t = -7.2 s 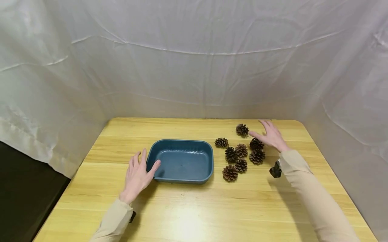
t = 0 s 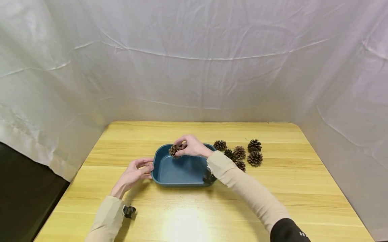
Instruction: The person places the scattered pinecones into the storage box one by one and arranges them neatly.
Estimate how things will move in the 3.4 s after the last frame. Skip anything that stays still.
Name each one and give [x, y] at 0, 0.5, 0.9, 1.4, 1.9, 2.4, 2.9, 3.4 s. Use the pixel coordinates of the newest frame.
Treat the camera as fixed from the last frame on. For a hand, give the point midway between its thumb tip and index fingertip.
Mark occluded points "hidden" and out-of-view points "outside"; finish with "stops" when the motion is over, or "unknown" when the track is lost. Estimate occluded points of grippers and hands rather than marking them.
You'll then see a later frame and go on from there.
brown pinecone: [174, 151] [172, 152] [170, 152] [179, 160] [178, 160] [172, 159] stops

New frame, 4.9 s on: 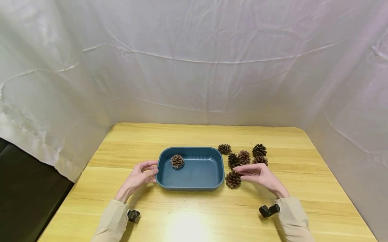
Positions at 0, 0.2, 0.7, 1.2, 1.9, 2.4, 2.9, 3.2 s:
reddish-brown pinecone: [233, 179] [233, 179] [234, 181] [234, 181] [234, 181] [234, 179] [232, 173] [231, 170]
right hand: [240, 174] [240, 175] [239, 176] [238, 178] [238, 178] [238, 176] [238, 170] [237, 167]

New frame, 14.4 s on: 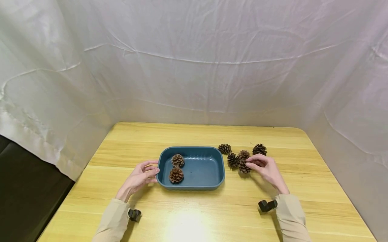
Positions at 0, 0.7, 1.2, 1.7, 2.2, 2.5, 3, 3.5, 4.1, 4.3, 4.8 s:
dark brown pinecone: [244, 167] [239, 163] [232, 161] [222, 160] [209, 160] [204, 162] [196, 169] [191, 173] [190, 175] [190, 175] [193, 171]
right hand: [248, 163] [243, 159] [235, 157] [223, 157] [209, 157] [202, 160] [196, 167] [192, 170] stops

